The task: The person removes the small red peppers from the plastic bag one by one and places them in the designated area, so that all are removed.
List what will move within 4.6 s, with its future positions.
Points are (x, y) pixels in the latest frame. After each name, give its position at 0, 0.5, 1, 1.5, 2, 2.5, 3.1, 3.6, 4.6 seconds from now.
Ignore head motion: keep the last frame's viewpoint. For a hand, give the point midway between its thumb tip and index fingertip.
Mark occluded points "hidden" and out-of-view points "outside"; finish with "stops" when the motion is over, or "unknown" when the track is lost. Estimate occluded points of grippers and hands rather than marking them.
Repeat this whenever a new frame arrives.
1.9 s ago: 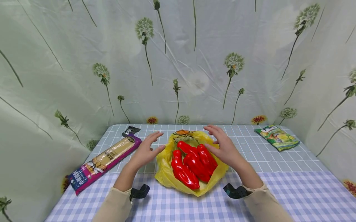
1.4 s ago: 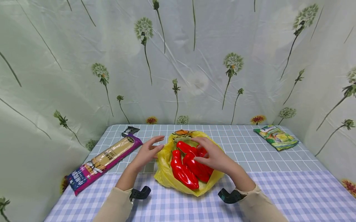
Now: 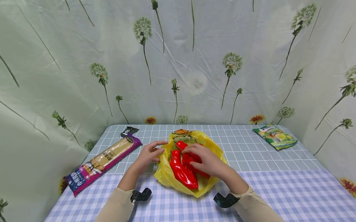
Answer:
red pepper: (194, 164) (198, 160) (202, 149) (213, 136) (228, 137) (232, 143) (230, 148) stops
right hand: (185, 160) (187, 154) (195, 144) (209, 129) (225, 126) (228, 135) (226, 140) (227, 139) (218, 129)

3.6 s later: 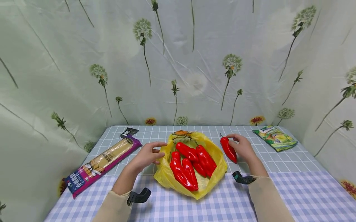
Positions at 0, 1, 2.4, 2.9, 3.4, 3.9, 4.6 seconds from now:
red pepper: (182, 176) (182, 176) (182, 176) (182, 176) (182, 176) (182, 176) (188, 167)
right hand: (227, 140) (218, 130) (184, 156) (178, 165) (172, 168) (171, 170) (178, 154)

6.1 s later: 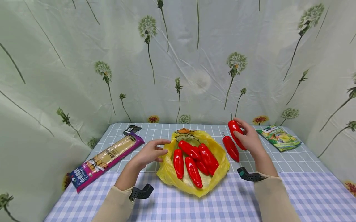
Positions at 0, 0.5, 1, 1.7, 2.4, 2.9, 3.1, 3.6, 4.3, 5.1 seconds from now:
red pepper: (238, 134) (241, 140) (241, 145) stops
right hand: (234, 125) (237, 132) (238, 138) (238, 141) (238, 136) (233, 125) (228, 124) (214, 130) (202, 149) (201, 155)

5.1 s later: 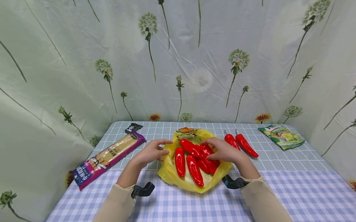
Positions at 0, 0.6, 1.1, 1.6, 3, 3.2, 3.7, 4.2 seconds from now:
red pepper: (209, 157) (209, 157) (211, 150) (220, 140) (252, 137) (255, 140) (255, 146) (255, 149)
right hand: (202, 154) (200, 151) (204, 140) (214, 132) (248, 127) (250, 131) (250, 138) (250, 141)

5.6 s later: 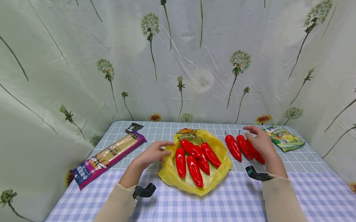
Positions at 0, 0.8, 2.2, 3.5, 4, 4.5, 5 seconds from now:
right hand: (244, 132) (228, 130) (203, 143) (188, 151) (190, 151) (193, 149) (194, 151)

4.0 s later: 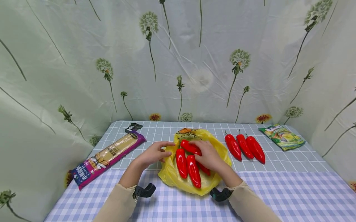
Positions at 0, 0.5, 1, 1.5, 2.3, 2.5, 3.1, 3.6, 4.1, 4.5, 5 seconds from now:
red pepper: (191, 147) (193, 147) (195, 144) (200, 137) (220, 127) (224, 126) (234, 123) (240, 123) (244, 124) (246, 126) (249, 129)
right hand: (190, 150) (192, 149) (194, 151) (198, 143) (219, 126) (222, 125) (234, 122) (241, 120) (246, 121) (247, 123) (250, 127)

